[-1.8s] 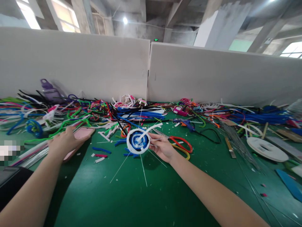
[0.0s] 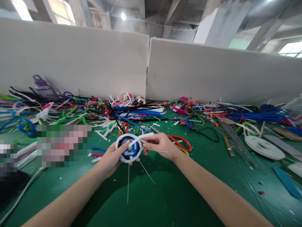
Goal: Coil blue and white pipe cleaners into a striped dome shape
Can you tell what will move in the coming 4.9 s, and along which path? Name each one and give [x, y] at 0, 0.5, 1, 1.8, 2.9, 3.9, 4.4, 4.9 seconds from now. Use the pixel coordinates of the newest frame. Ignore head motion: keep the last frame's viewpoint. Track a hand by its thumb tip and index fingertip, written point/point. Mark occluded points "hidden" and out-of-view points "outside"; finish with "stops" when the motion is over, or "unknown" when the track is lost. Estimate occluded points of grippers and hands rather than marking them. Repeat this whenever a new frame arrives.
blue and white pipe cleaner coil with wire spokes: [128, 148] [129, 152] [126, 147] [128, 148] [124, 144] [130, 132] [124, 137] [123, 138]
left hand: [132, 141]/[133, 141] [134, 144]/[135, 142] [130, 141]/[132, 141] [132, 142]/[133, 141] [124, 139]/[128, 139] [136, 148]/[138, 144] [132, 142]/[132, 150] [132, 143]/[131, 151]
right hand: [143, 146]/[137, 139] [149, 139]/[142, 136] [146, 144]/[138, 139] [147, 146]/[147, 147] [135, 146]/[136, 149] [141, 139]/[140, 142] [133, 149]/[132, 149] [132, 149]/[133, 148]

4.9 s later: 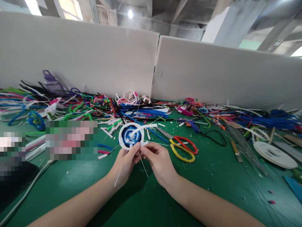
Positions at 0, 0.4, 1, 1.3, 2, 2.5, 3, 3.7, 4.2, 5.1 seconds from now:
blue and white pipe cleaner coil with wire spokes: [132, 137] [130, 136] [134, 141] [132, 156] [142, 197] [135, 206] [121, 202] [137, 135] [136, 139] [142, 138]
left hand: [140, 143]/[139, 150] [139, 144]/[141, 145] [129, 136]/[136, 134] [136, 143]/[144, 143] [143, 174]/[147, 171] [146, 179]/[144, 178] [141, 167]/[143, 175] [144, 150]/[140, 132] [142, 147]/[142, 146] [141, 147]/[144, 149]
right hand: [141, 148]/[141, 148] [141, 147]/[142, 148] [148, 143]/[151, 144] [147, 150]/[149, 149] [149, 173]/[149, 168] [152, 181]/[148, 174] [147, 183]/[144, 182] [149, 143]/[150, 144] [146, 154]/[146, 159] [145, 155]/[144, 157]

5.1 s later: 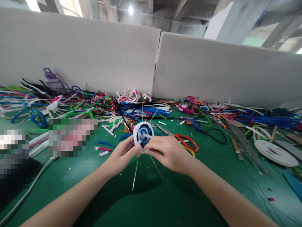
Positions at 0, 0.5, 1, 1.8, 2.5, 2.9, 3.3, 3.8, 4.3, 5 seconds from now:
blue and white pipe cleaner coil with wire spokes: [143, 136] [146, 147] [145, 165] [144, 140] [132, 185] [139, 148] [142, 137] [143, 167] [144, 158] [149, 154]
left hand: [142, 144]/[145, 146] [140, 144]/[141, 124] [149, 151]/[157, 161] [150, 151]/[147, 155] unknown
right hand: [146, 152]/[145, 154] [145, 154]/[143, 154] [150, 143]/[147, 143] [157, 145]/[159, 151] [139, 161]/[140, 163] [151, 142]/[152, 145] [154, 141]/[157, 144] [141, 172]/[141, 174] [152, 140]/[151, 144] [153, 146]/[148, 144]

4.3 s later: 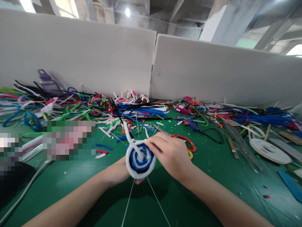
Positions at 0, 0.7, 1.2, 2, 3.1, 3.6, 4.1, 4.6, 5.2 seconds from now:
blue and white pipe cleaner coil with wire spokes: [141, 160] [146, 155] [137, 143] [133, 141] [133, 144] [134, 145] [138, 152] [135, 148] [134, 147]
left hand: [147, 168]/[144, 174] [143, 149]/[148, 153] [131, 135]/[140, 139] [134, 146]/[136, 136] [138, 147]/[138, 138] [139, 148]/[138, 139] [143, 155]/[144, 147] [140, 143]/[141, 143] [138, 140]/[139, 140]
right hand: [149, 142]/[148, 145] [149, 148]/[144, 146] [139, 157]/[139, 159] [146, 147]/[144, 149] [148, 146]/[146, 148] [148, 146]/[148, 149] [146, 153]/[151, 156] [145, 150]/[149, 153] [143, 149]/[145, 147]

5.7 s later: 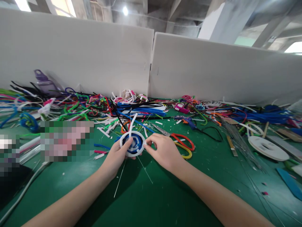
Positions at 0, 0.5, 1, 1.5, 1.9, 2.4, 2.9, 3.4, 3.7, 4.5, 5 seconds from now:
blue and white pipe cleaner coil with wire spokes: [133, 144] [134, 148] [127, 141] [124, 139] [123, 138] [122, 138] [123, 139] [128, 142] [129, 143] stops
scissors with red and yellow handles: [176, 141] [176, 141] [174, 140] [177, 138] [182, 128] [197, 128] [166, 144] [162, 146] stops
left hand: [134, 138]/[136, 138] [138, 141]/[138, 147] [128, 134]/[126, 142] [126, 133]/[124, 141] [124, 133]/[122, 139] [123, 131]/[121, 140] [122, 132]/[122, 140] [127, 134]/[127, 146] [128, 135]/[128, 145] stops
right hand: [146, 145]/[146, 147] [145, 151]/[142, 150] [180, 143]/[181, 141] [185, 144]/[183, 139] [186, 134]/[187, 127] [188, 127]/[191, 128] [166, 150]/[172, 138] [162, 151]/[168, 141] [165, 152]/[168, 142] [163, 150]/[169, 142] [164, 151]/[172, 145]

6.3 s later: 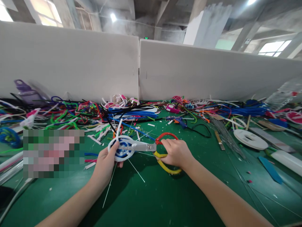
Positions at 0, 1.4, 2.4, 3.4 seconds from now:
blue and white pipe cleaner coil with wire spokes: [121, 148] [120, 146] [132, 155] [148, 142]
scissors with red and yellow handles: [154, 148] [156, 144] [171, 142] [171, 142]
left hand: [121, 142]/[121, 152] [122, 142]/[121, 150] [133, 151]/[134, 155] [77, 129]/[61, 126]
right hand: [156, 154]/[163, 145] [157, 149]/[166, 146] [147, 154]/[141, 154] [155, 144]/[155, 147]

